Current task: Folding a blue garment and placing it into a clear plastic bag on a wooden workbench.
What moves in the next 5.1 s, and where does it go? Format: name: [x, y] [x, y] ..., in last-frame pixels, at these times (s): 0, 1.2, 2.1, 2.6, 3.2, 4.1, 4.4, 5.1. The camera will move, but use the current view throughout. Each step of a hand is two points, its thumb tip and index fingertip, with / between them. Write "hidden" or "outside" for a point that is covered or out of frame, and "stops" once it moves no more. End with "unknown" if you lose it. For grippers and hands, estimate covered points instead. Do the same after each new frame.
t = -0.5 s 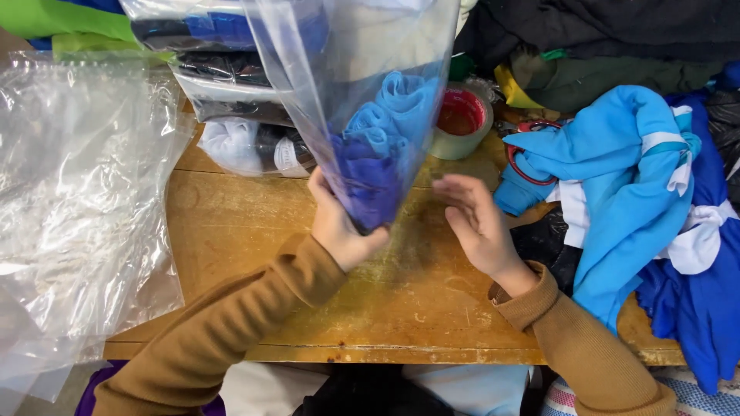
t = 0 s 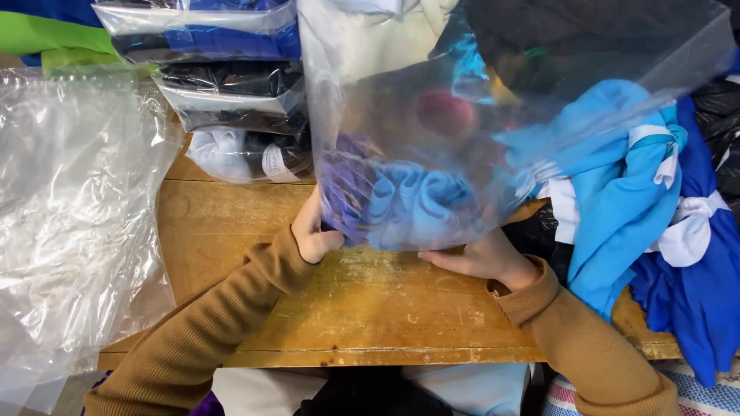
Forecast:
clear plastic bag with blue garments: [434, 150] [390, 82] [389, 83] [390, 78] [377, 81] [381, 75] [377, 74] [374, 71]
left hand: [343, 244]/[350, 177] [363, 199]/[347, 170] [359, 204]/[373, 189] [348, 209]/[364, 186] [345, 214]/[357, 194] [344, 205]/[348, 182] [346, 204]/[346, 180] [366, 215]/[369, 199]
right hand: [422, 253]/[417, 221] [391, 194]/[410, 159] [401, 200]/[385, 190] [406, 202]/[383, 186] [400, 201]/[381, 184] [415, 200]/[398, 179] [416, 202]/[399, 182] [439, 156]/[448, 143]

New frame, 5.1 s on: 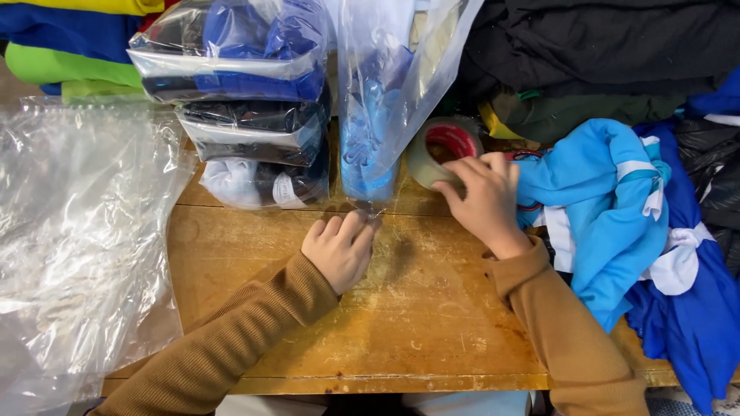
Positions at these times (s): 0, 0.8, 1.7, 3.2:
roll of clear tape with red core: [445, 151] [466, 192] [444, 265] [445, 302]
crumpled scrap of clear tape: hidden hidden [464, 215] [440, 143]
left hand: [367, 241]/[371, 225] [404, 227]/[415, 211] [429, 281]/[431, 237] [417, 290]/[446, 279]
right hand: [437, 184]/[446, 172] [451, 239]/[461, 225] [471, 217]/[465, 209] [458, 178]/[449, 152]

